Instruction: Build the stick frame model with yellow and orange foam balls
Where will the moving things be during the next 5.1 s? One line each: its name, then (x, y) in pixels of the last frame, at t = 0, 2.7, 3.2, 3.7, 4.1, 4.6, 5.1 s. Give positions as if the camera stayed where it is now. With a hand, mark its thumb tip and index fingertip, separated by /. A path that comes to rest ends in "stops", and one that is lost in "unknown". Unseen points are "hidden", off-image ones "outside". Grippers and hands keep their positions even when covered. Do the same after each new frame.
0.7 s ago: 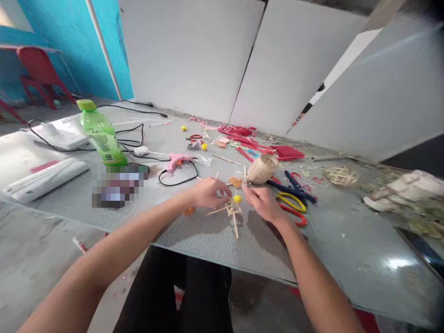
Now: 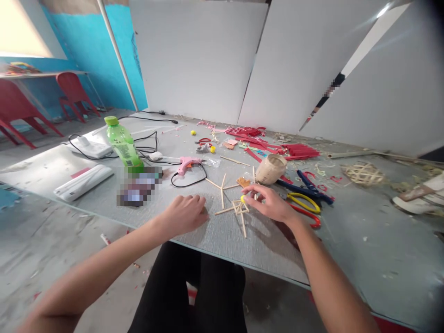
wooden stick frame with yellow ball: (239, 208) (235, 211) (235, 211) (235, 211) (238, 209) (249, 202) (241, 208)
orange foam clay ball: hidden hidden hidden (190, 286) (187, 198) (201, 205) (206, 210)

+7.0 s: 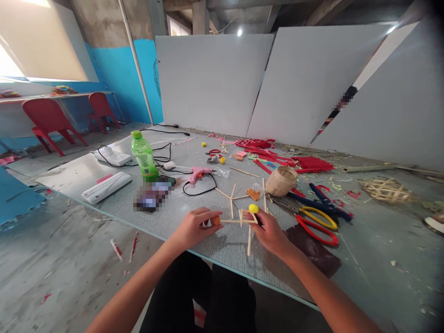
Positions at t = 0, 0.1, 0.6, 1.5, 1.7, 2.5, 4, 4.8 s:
left hand: (222, 227)/(224, 210) (223, 230)/(220, 200) (219, 221)/(221, 212) (219, 226)/(223, 215) (219, 227)/(223, 218) (220, 227)/(222, 222) (218, 225)/(222, 221) (218, 223)/(221, 215)

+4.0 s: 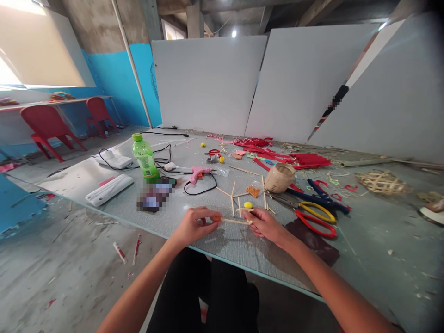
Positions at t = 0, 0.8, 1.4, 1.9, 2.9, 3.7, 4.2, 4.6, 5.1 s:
clear bag of orange clay: (253, 191) (253, 191) (253, 191) (253, 191) (253, 191) (254, 195) (243, 175) (207, 294) (210, 283)
left hand: (220, 223)/(223, 219) (219, 221)/(222, 213) (221, 225)/(225, 219) (220, 223)/(218, 197) (201, 212)/(210, 201) (200, 211)/(209, 201) (204, 209)/(202, 193) (232, 308)/(243, 283) (228, 290)/(238, 277)
right hand: (241, 214)/(247, 221) (243, 212)/(247, 219) (242, 214)/(249, 222) (245, 215)/(246, 216) (257, 190)/(256, 186) (252, 190)/(255, 183) (262, 177)/(256, 173) (237, 303)/(227, 309) (230, 288)/(225, 280)

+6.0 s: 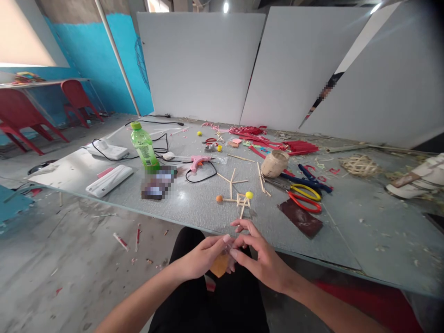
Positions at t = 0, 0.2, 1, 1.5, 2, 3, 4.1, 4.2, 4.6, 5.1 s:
clear bag of orange clay: (221, 262) (231, 274) (226, 286) (228, 265) (227, 266) (238, 271) (225, 267) (226, 261) (226, 254) (226, 259)
left hand: (231, 234)/(236, 260) (232, 240)/(236, 263) (237, 252)/(244, 274) (230, 247)/(235, 268) (230, 244)/(235, 266) (235, 257)/(232, 271) (219, 257)/(213, 277) (218, 255)/(221, 274) (216, 248)/(217, 271) (216, 251)/(220, 272)
right hand: (232, 250)/(236, 256) (235, 244)/(237, 261) (231, 283)/(225, 282) (234, 282)/(222, 254) (238, 280)/(228, 263) (227, 283)/(222, 273) (226, 275)/(220, 262) (228, 267)/(222, 258) (237, 262)/(229, 260) (233, 274)/(238, 281)

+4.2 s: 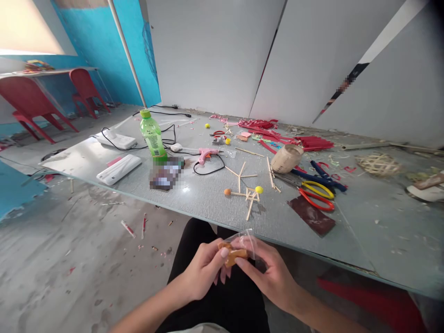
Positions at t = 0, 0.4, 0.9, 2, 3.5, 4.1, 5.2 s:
clear bag of orange clay: (235, 253) (234, 246) (234, 251) (235, 245) (226, 281) (232, 287) (230, 286)
left hand: (228, 247)/(229, 265) (225, 240)/(226, 262) (225, 243)/(228, 263) (231, 264)/(239, 252) (225, 262)/(231, 267) (228, 266)/(232, 275) (227, 266)/(231, 272)
right hand: (237, 259)/(232, 249) (246, 255)/(238, 252) (243, 266)/(247, 273) (243, 256)/(238, 269) (237, 299)/(222, 273) (233, 314)/(221, 293) (233, 304)/(230, 294)

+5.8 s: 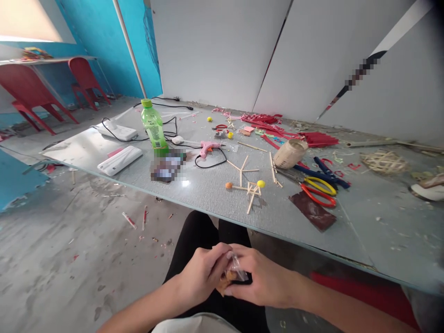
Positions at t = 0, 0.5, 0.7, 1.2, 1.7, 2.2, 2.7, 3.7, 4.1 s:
clear bag of orange clay: (231, 275) (230, 271) (230, 266) (232, 246) (233, 248) (236, 252) (234, 250) (232, 254) (234, 258)
left hand: (229, 255)/(229, 265) (227, 257)/(232, 258) (225, 253)/(229, 253) (221, 236)/(229, 244) (222, 234)/(233, 252) (225, 238)/(233, 256) (221, 237)/(234, 245) (221, 238)/(231, 250) (222, 241)/(232, 252)
right hand: (229, 296)/(223, 287) (230, 288)/(220, 273) (228, 281)/(217, 259) (225, 255)/(218, 243) (230, 256)/(222, 248) (231, 259)/(230, 263) (231, 266)/(226, 247) (233, 276)/(228, 255) (238, 270)/(242, 276)

